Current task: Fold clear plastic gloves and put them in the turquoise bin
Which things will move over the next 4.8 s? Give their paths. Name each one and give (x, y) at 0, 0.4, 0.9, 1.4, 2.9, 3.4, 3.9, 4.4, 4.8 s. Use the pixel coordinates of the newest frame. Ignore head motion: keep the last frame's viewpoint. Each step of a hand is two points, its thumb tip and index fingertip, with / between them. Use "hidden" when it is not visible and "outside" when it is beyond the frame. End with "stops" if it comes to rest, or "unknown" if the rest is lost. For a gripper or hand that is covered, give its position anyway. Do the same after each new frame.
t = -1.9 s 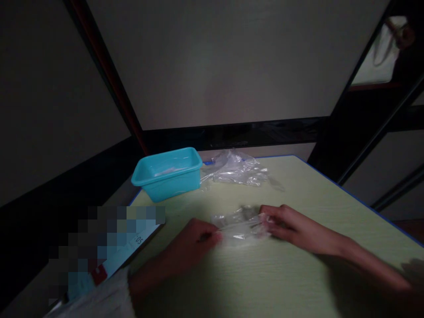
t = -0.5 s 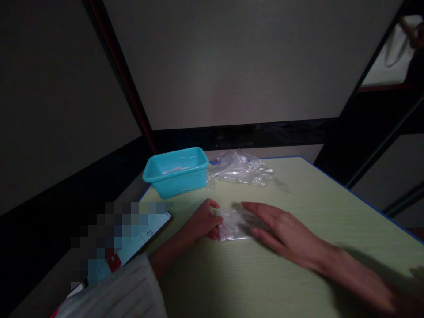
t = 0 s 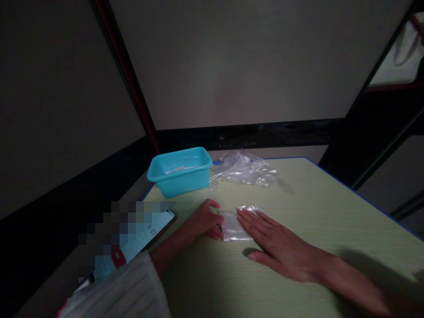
left hand: (224, 219)/(219, 209) (216, 217)/(221, 212) (235, 256)/(234, 219) (238, 258)/(236, 217) unknown
right hand: (248, 258)/(235, 219) (246, 258)/(236, 215) (247, 256)/(239, 213) (246, 257)/(239, 213) (249, 260)/(241, 215) (247, 244)/(243, 203) (243, 246)/(242, 209) (257, 249)/(248, 211) (256, 236)/(254, 239)

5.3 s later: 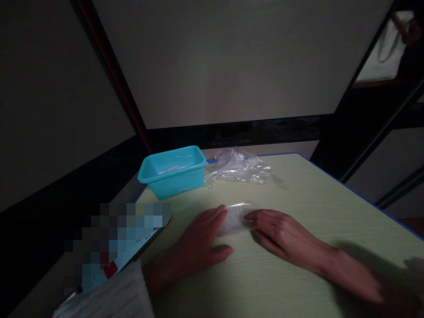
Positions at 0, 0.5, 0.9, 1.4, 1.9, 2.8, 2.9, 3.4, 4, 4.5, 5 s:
clear plastic glove: (240, 218) (238, 216) (238, 225) (242, 244) (237, 238) (233, 239) (234, 239) (232, 236) (230, 235) (235, 233) (238, 235)
left hand: (226, 249)/(230, 213) (217, 223)/(226, 224) (221, 228)/(226, 231) (223, 216)/(218, 223) (219, 215)/(216, 219) (224, 242)/(228, 211) (224, 243)/(227, 212) (220, 232)/(222, 205) (208, 214)/(215, 202) (210, 220)/(218, 208) (214, 225)/(223, 214)
right hand: (254, 231)/(248, 233) (255, 227)/(251, 230) (254, 233)/(243, 230) (259, 248)/(261, 254) (260, 224)/(264, 225) (263, 213)/(265, 221) (263, 214)/(265, 222) (262, 232)/(253, 231) (260, 242)/(248, 242) (263, 224)/(245, 213) (263, 219)/(248, 209)

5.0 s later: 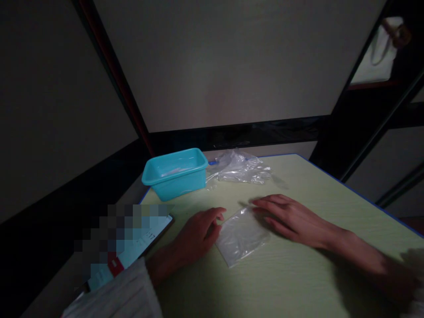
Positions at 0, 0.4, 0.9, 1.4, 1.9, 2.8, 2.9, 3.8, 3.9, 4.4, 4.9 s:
clear plastic glove: (241, 235) (241, 235) (247, 230) (254, 230) (251, 233) (253, 230) (253, 231) (251, 230) (252, 230) (252, 230) (252, 235)
left hand: (217, 226)/(225, 214) (215, 223)/(224, 213) (225, 236)/(235, 226) (241, 262)/(253, 250) (235, 245)/(240, 219) (244, 264)/(253, 265) (244, 263)/(251, 265) (248, 270)/(249, 262) (251, 268)/(250, 261) (248, 253)/(245, 261) (248, 262)/(248, 257)
right hand: (265, 218)/(250, 209) (267, 222)/(252, 216) (262, 218)/(248, 206) (256, 223)/(240, 203) (251, 253)/(239, 210) (272, 259)/(281, 267) (272, 256)/(280, 266) (278, 252)/(285, 266) (280, 251)/(284, 264) (270, 269)/(262, 255) (269, 253)/(253, 246)

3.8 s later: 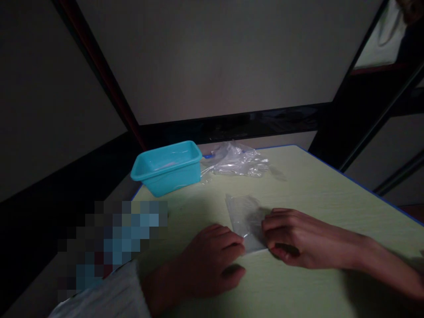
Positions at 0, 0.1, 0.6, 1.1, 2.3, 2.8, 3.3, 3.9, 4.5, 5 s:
clear plastic glove: (248, 224) (248, 224) (249, 224) (248, 229) (249, 214) (246, 218) (244, 220) stops
left hand: (244, 265)/(245, 257) (247, 264)/(246, 256) (243, 248)/(241, 256) (244, 258)/(244, 253) (227, 227)/(221, 196) (229, 227)/(223, 198) (228, 229)/(223, 200) (224, 235)/(235, 214) (227, 236)/(235, 233) (233, 256)/(238, 240)
right hand: (275, 246)/(282, 261) (277, 245)/(281, 258) (267, 264)/(259, 250) (266, 248)/(249, 240) (256, 219)/(256, 206) (256, 217)/(252, 203) (247, 241)/(233, 215) (247, 265)/(228, 227) (247, 264)/(229, 220) (251, 264)/(231, 220)

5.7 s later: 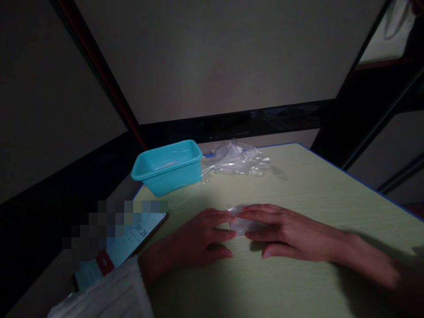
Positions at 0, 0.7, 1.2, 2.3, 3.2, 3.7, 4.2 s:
left hand: (235, 259)/(237, 241) (237, 253)/(238, 242) (239, 265)/(244, 223) (239, 276)/(243, 227) (242, 276)/(242, 227) (239, 271)/(243, 226) (234, 254)/(240, 225)
right hand: (261, 261)/(247, 240) (262, 231)/(261, 238) (246, 258)/(233, 209) (259, 250)/(245, 200) (253, 267)/(239, 213) (257, 258)/(241, 212) (260, 229)/(255, 234)

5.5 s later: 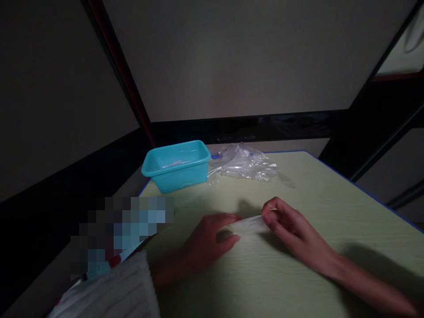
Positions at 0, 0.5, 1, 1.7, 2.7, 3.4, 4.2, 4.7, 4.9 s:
clear plastic glove: (250, 224) (241, 212) (238, 215) (240, 214) (242, 213) (253, 202) (266, 184) (266, 178) (258, 171)
turquoise plastic bin: (177, 166) (177, 166) (177, 166) (177, 166) (177, 166) (183, 161) (232, 194) stops
left hand: (236, 237)/(241, 224) (227, 218)/(225, 200) (223, 216)/(221, 198) (223, 218)/(221, 200) (180, 175)/(178, 171) (184, 174)/(182, 174) (219, 218)/(225, 211) (220, 223)/(224, 217) (219, 220)/(224, 218)
right hand: (264, 214)/(265, 223) (246, 194)/(247, 189) (241, 220)/(230, 208) (242, 219)/(233, 205) (243, 215)/(235, 204) (251, 204)/(244, 190) (268, 186)/(258, 174) (271, 173)/(253, 168) (271, 172)/(248, 144)

